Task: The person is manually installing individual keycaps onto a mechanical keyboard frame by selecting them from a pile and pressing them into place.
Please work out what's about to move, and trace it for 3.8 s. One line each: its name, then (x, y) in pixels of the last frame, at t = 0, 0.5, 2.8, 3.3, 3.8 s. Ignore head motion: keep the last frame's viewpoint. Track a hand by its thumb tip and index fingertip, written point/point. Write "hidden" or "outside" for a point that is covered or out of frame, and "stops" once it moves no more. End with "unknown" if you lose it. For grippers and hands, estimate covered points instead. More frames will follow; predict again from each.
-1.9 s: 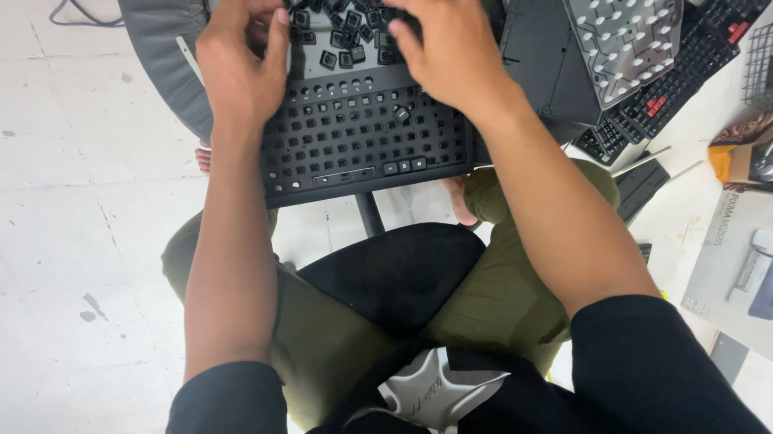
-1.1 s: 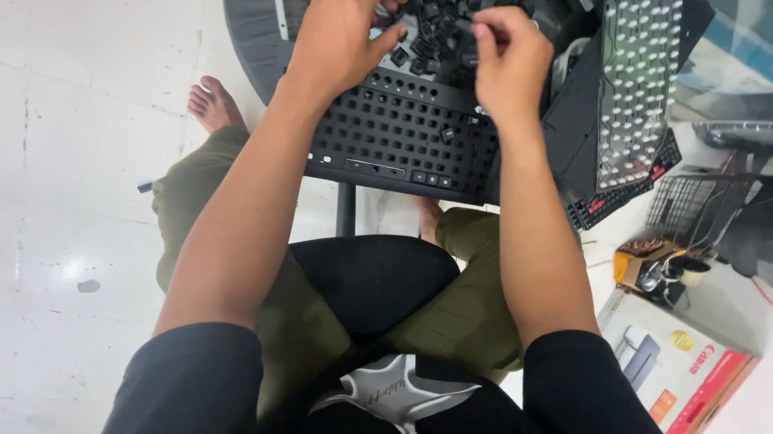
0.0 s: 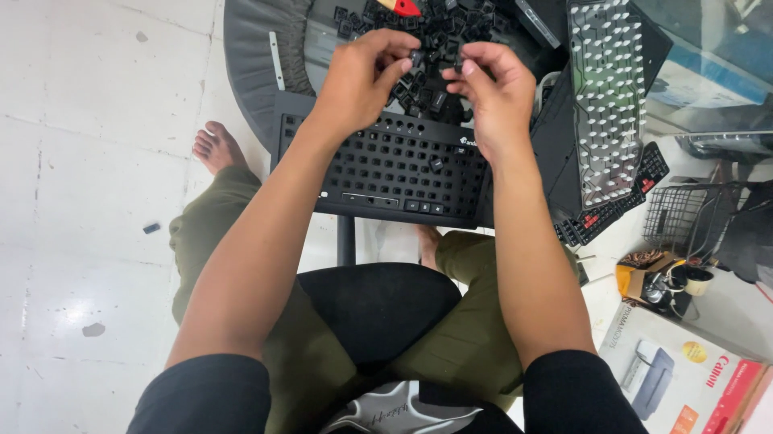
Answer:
black Shift keycap: hidden hidden hidden (462, 41) (408, 123)
left hand: (408, 64)/(414, 45) (422, 67)/(424, 47) (285, 9)/(275, 34) unknown

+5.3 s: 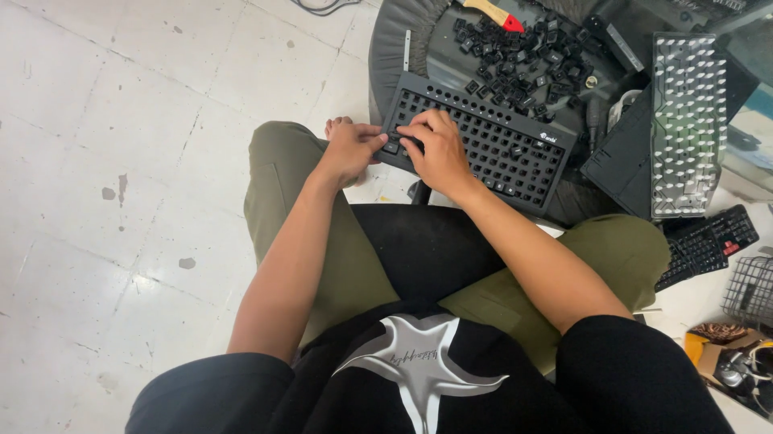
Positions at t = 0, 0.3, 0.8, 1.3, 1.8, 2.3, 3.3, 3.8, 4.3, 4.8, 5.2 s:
left hand: (386, 136)/(381, 132) (386, 131)/(377, 130) (383, 122)/(376, 125) (387, 133)/(379, 128) (387, 123)/(380, 124) (383, 124)/(377, 124) (370, 104)/(375, 106) outside outside outside outside
right hand: (402, 137)/(400, 132) (399, 139)/(398, 137) (397, 138)/(397, 132) (397, 138)/(395, 137) (396, 135)/(395, 133) (396, 135)/(394, 133) (469, 75)/(463, 77) (634, 59)/(628, 49) (564, 54)/(562, 42) (550, 60)/(558, 51) (552, 69)/(559, 47)

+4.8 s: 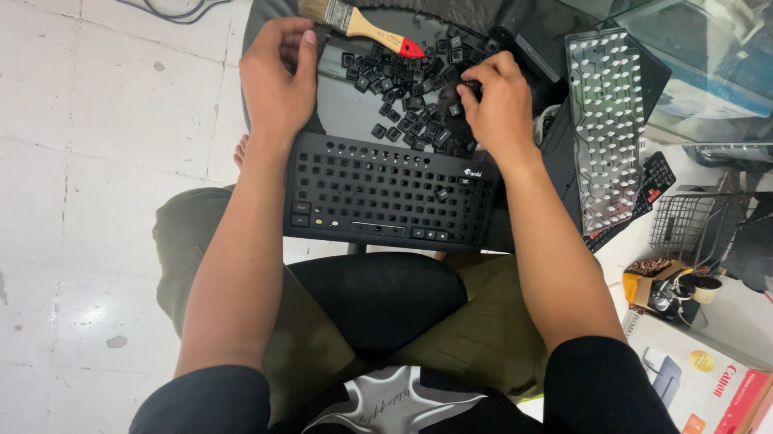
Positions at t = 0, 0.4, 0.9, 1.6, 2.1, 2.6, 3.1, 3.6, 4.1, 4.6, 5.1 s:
black Caps Lock keycap: hidden hidden hidden hidden (449, 135) (446, 124) (389, 141) (307, 196) stops
pile of loose black keycaps: (417, 90) (417, 90) (419, 89) (433, 87) (435, 85) (423, 90) stops
left hand: (304, 37)/(308, 29) (328, 55)/(323, 39) (357, 87)/(363, 67) (409, 124)/(414, 113) (399, 101)/(403, 78) (388, 77)/(388, 61) (299, 101)/(294, 85) (288, 215)/(270, 201) (289, 208)/(279, 196) stops
right hand: (460, 87)/(468, 76) (464, 96)/(468, 71) (444, 119)/(437, 101) (477, 117)/(466, 112) (456, 141)/(450, 128) (446, 131)/(449, 121) (384, 154)/(385, 143) (308, 208)/(303, 203) (309, 212)/(303, 206) (307, 213)/(303, 208) (324, 197)/(316, 198)

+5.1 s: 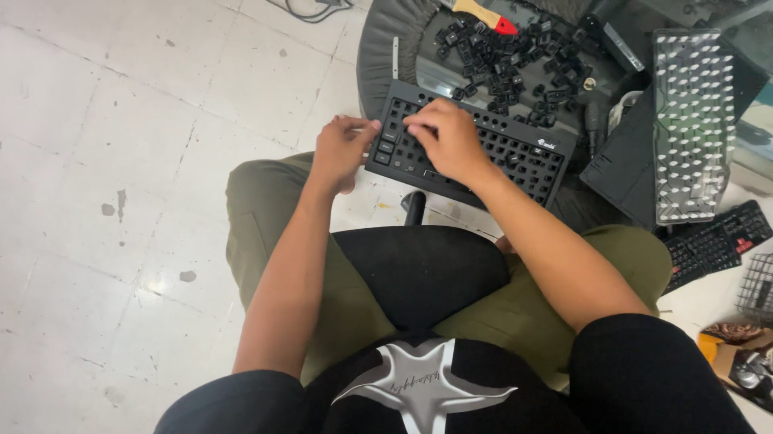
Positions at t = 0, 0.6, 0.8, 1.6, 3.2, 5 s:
pile of loose black keycaps: (510, 63) (510, 63) (510, 63) (510, 63) (513, 46) (513, 62)
left hand: (380, 122)/(373, 122) (356, 88)/(356, 87) (329, 17)/(334, 22) outside outside outside
right hand: (412, 125)/(405, 124) (527, 56)/(520, 47) (586, 43)/(580, 34) (566, 55)/(562, 41) (506, 68)/(497, 55) (524, 35)/(516, 32)

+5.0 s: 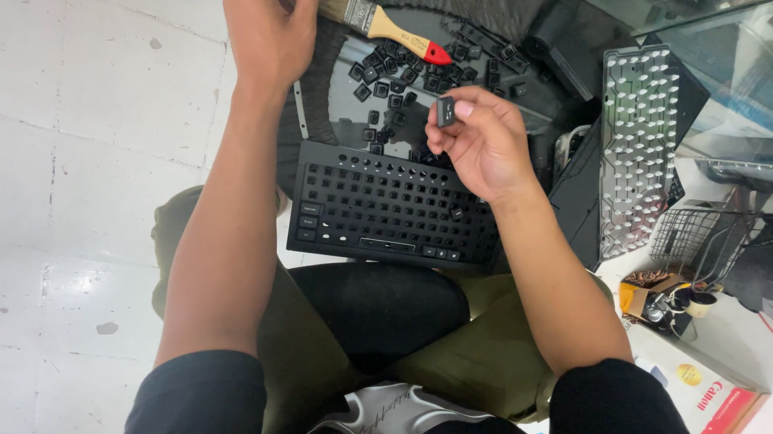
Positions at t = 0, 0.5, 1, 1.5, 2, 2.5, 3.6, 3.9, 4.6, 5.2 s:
black keyboard frame: (397, 206) (397, 206) (397, 206) (412, 216) (413, 211) (415, 210) (410, 214) (404, 209) (405, 213) (401, 221)
black Tab keycap: (446, 112) (451, 101) (331, 194) (318, 206) (317, 205) (319, 202) (315, 212) (320, 217) (326, 196) (329, 201)
right hand: (456, 109)/(445, 105) (450, 111)/(443, 91) (332, 208)/(330, 186) (322, 222)/(319, 212) (322, 218)/(317, 211) (327, 221)/(318, 214) (323, 222)/(312, 218) (331, 229)/(316, 225) (336, 207)/(324, 198) (338, 218)/(329, 207)

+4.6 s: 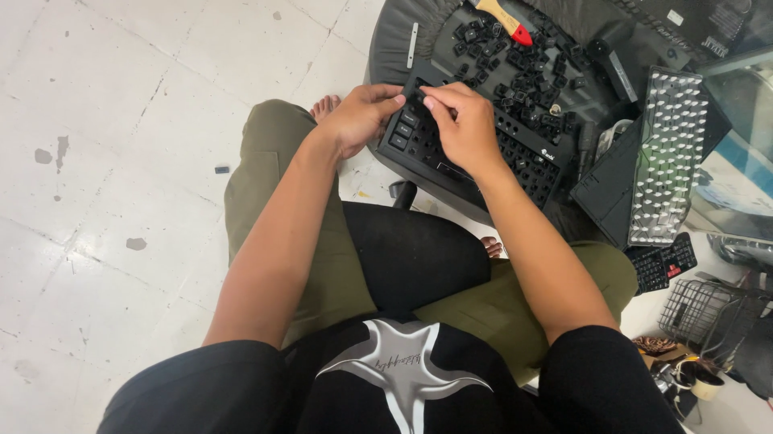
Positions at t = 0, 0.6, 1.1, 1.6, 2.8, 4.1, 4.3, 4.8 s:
black keyboard frame: (467, 145) (466, 143) (463, 137) (466, 134) (469, 135) (458, 135) (454, 133) (461, 142)
black Tab keycap: (419, 95) (424, 93) (434, 89) (438, 96) (444, 101) (413, 108) (407, 98) (407, 98)
left hand: (408, 97)/(405, 91) (407, 92)/(412, 89) (409, 89)/(414, 81) (414, 95)/(418, 87) (417, 93)/(421, 87) (415, 103)/(404, 89) (408, 89)/(399, 87) (400, 96)/(386, 83)
right hand: (428, 98)/(421, 89) (432, 100)/(427, 90) (441, 95)/(438, 83) (447, 97)/(446, 94) (448, 98)/(458, 98) (418, 110)/(416, 102) (437, 101)/(428, 89) (549, 76)/(547, 64)

